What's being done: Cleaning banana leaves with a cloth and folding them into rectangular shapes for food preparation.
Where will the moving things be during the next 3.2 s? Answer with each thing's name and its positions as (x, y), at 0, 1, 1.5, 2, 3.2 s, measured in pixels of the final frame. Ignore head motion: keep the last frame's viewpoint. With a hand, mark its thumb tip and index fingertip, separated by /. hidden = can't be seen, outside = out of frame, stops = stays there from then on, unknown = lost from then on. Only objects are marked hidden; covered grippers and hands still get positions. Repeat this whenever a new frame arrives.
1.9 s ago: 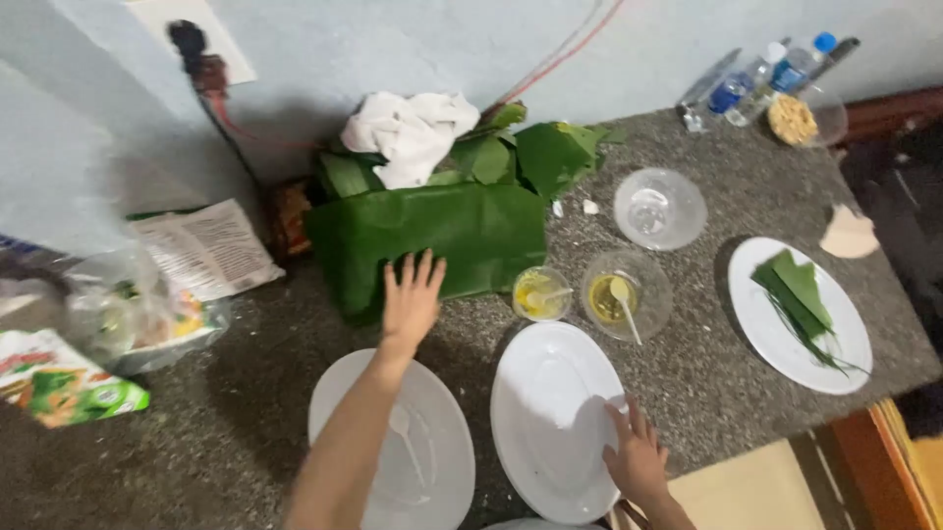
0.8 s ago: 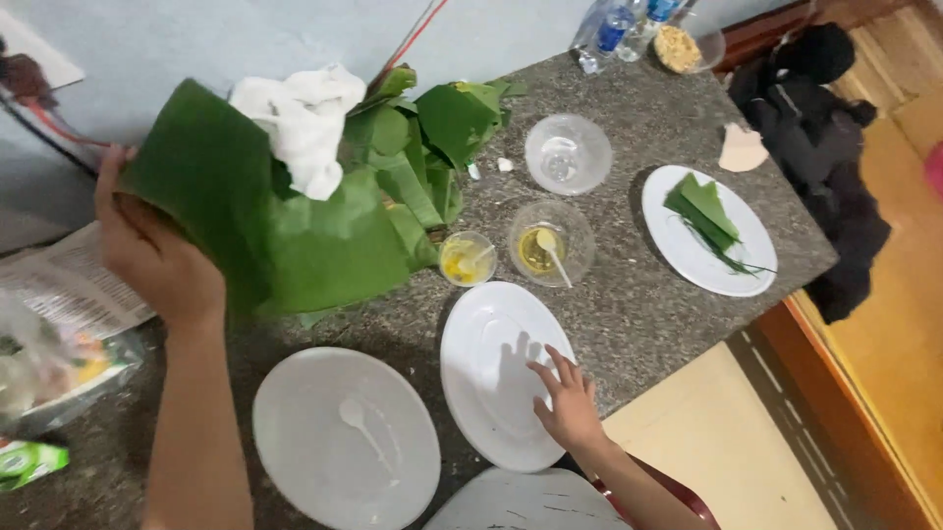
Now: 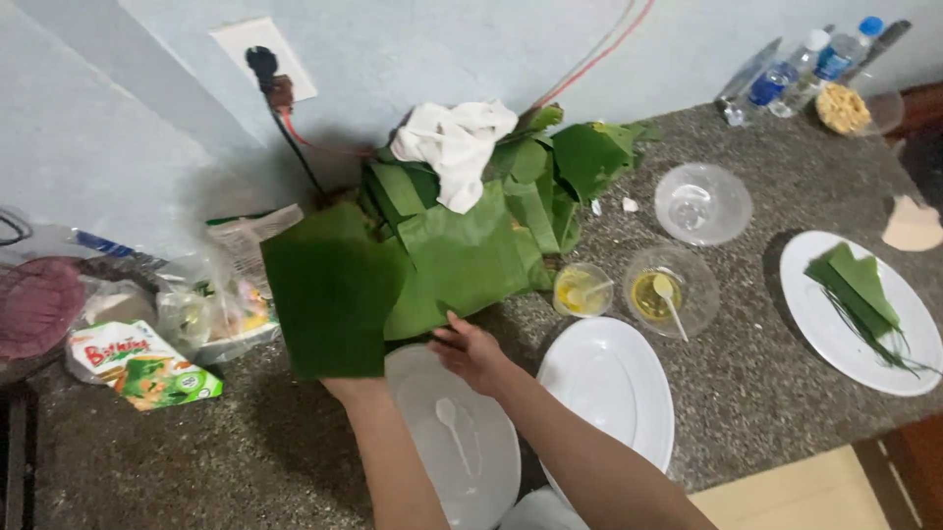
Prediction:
long banana leaf: (395, 280) (406, 424) (348, 456) (282, 414) (296, 376)
left hand: (284, 329)/(275, 313) outside/(266, 512) outside unknown
right hand: (449, 313)/(449, 327) (496, 439)/(500, 421) (512, 433)/(514, 411) (537, 405)/(531, 390) (615, 359)/(586, 335)

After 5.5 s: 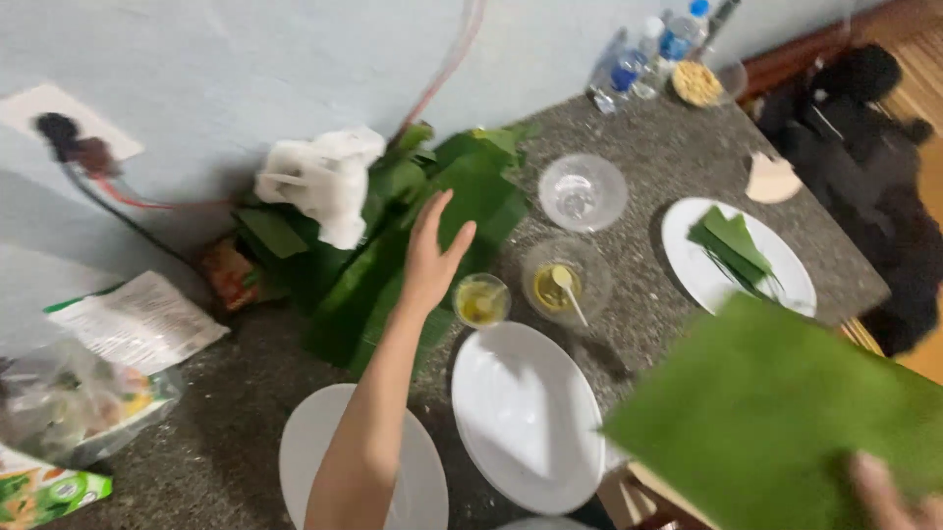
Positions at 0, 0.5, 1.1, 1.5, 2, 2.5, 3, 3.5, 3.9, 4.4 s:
square banana leaf piece: (781, 420) (522, 408) (553, 431) (549, 409) (571, 397) (552, 393) (552, 393) (552, 393) (544, 402) (521, 408)
white cloth with pink stripe: (324, 180) (324, 180) (324, 180) (324, 180) (324, 180) (324, 180) (326, 164) (581, 288) (700, 452) (621, 456)
white oval plate: (528, 418) (528, 418) (528, 418) (528, 418) (528, 418) (528, 418) (528, 418) (528, 418) (531, 398) (523, 411)
narrow banana leaf strip: hidden (633, 371) (685, 308) (704, 284) (689, 265) (711, 278) stops
left hand: (476, 226)/(450, 193) (487, 431)/(481, 409) (519, 437)/(505, 427) (500, 445)/(471, 420) (498, 422)/(472, 394) (370, 274)/(344, 244) (303, 159)/(290, 159) (599, 390)/(604, 353) (494, 378)/(460, 354) (491, 463)/(450, 427)
right hand: (869, 408)/(840, 390) (709, 370)/(639, 373) (805, 248)/(823, 305) (739, 244)/(735, 255) (691, 301)/(709, 292) (695, 298)/(707, 271) (662, 339)/(663, 313) (596, 416)/(624, 282) (596, 412)/(605, 333) (588, 426)/(592, 387)

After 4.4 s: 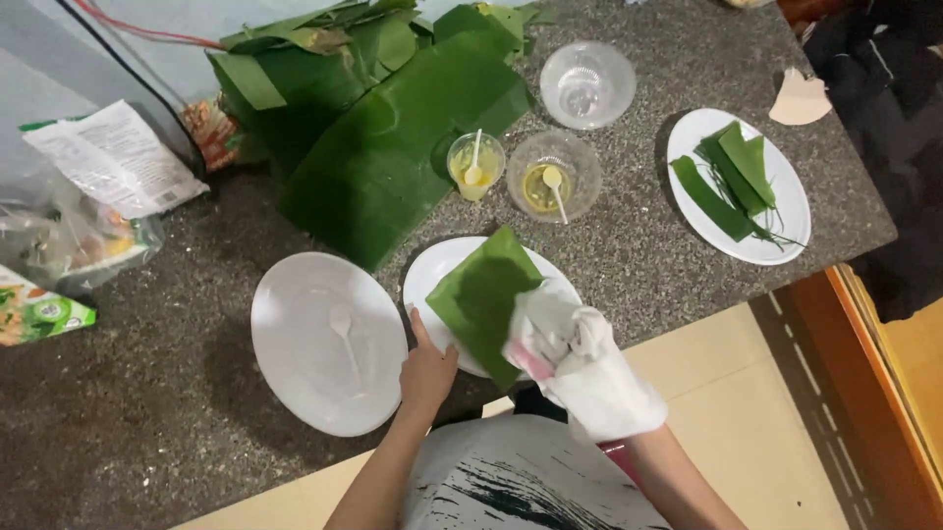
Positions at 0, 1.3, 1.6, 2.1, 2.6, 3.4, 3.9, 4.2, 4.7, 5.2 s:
square banana leaf piece: (486, 299) (489, 310) (504, 306) (505, 305) (500, 310) (491, 306) (492, 308) (503, 305) (507, 313) (512, 317)
white cloth with pink stripe: (581, 361) (528, 295) (481, 304) (475, 303) (493, 304) (523, 302) (535, 277) (471, 311) (609, 338) (648, 325)
left hand: (449, 344)/(415, 309) (466, 361)/(461, 320) (466, 360)/(455, 310) (466, 359)/(453, 317) (467, 359)/(455, 309) (470, 359)/(457, 308) (470, 362)/(454, 307) (463, 361)/(453, 311) (474, 367)/(470, 325) (490, 378)/(474, 343)
right hand: (554, 330)/(565, 297) (512, 339)/(517, 317) (477, 338)/(476, 320) (474, 344)/(470, 321) (486, 340)/(485, 314) (508, 340)/(513, 314) (524, 310)/(534, 280) (464, 355)/(472, 327) (604, 339)/(622, 324) (649, 340)/(631, 324)

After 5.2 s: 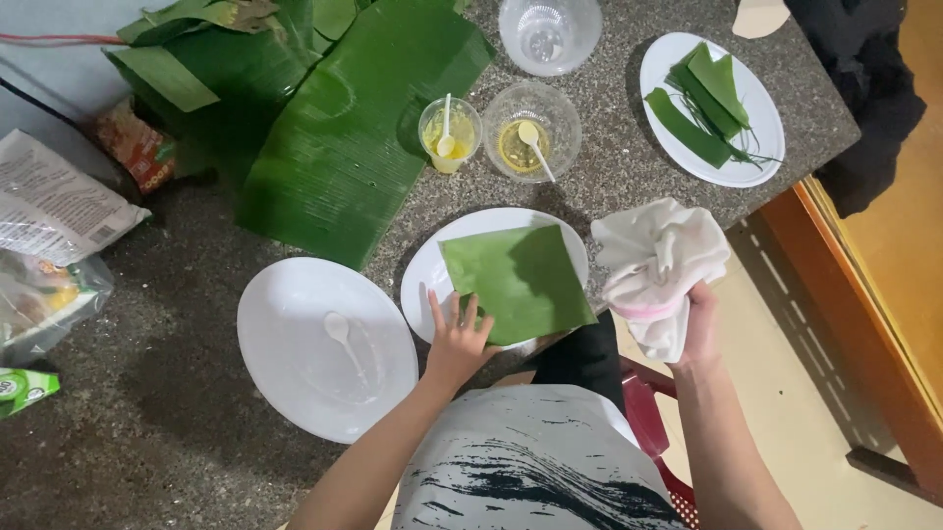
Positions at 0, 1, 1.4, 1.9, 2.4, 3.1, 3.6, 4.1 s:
square banana leaf piece: (517, 284) (498, 272) (489, 285) (487, 283) (490, 278) (496, 291) (518, 275) (518, 309)
white cloth with pink stripe: (657, 268) (486, 281) (514, 248) (505, 246) (510, 261) (689, 207) (664, 172) (693, 160)
left hand: (507, 350)/(484, 318) (450, 326)/(444, 300) (458, 342)/(450, 319) (463, 350)/(451, 326) (464, 353)/(457, 326) (496, 354)/(498, 319) (507, 304)/(512, 296) (535, 250)/(525, 249)
right hand: (661, 282)/(637, 269) (485, 295)/(503, 261) (521, 290)/(521, 263) (507, 287)/(505, 260) (509, 287)/(508, 258) (702, 198)/(688, 198) (659, 190)/(677, 147) (566, 280)/(541, 235)

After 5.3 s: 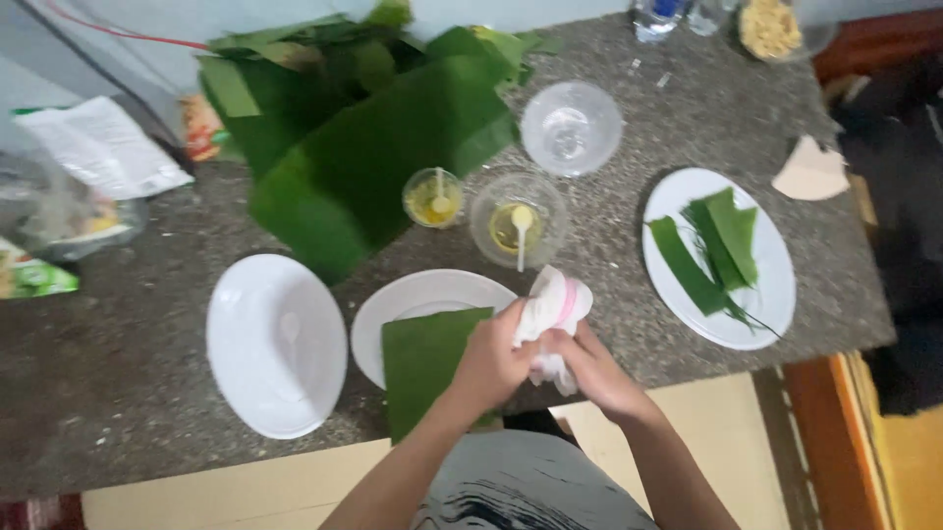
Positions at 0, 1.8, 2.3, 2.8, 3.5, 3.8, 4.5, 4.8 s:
square banana leaf piece: (435, 371) (435, 371) (435, 371) (429, 370) (411, 341) (409, 342) (428, 335) (429, 333)
white cloth with pink stripe: (553, 321) (263, 94) outside (133, 84) stops
left hand: (548, 340)/(535, 303) (312, 95)/(299, 68) (297, 52)/outside (383, 349)/(364, 309) (352, 327)/(362, 329) (343, 316)/(351, 328) (358, 332)/(364, 318) (348, 330)/(357, 318)

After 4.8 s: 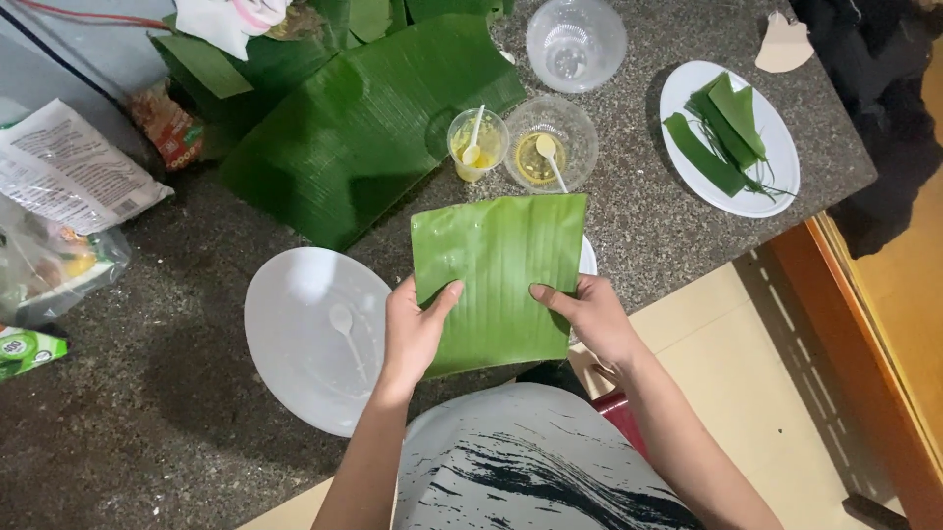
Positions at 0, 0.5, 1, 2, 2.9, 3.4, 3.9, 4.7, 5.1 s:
right hand: (539, 298)/(541, 300) (536, 305)/(536, 303) (543, 306)/(542, 304) (525, 301)/(523, 290) (523, 301)/(521, 293) (524, 304)/(523, 299) (521, 304)/(520, 298) (531, 312)/(530, 302) (532, 310)/(530, 301)

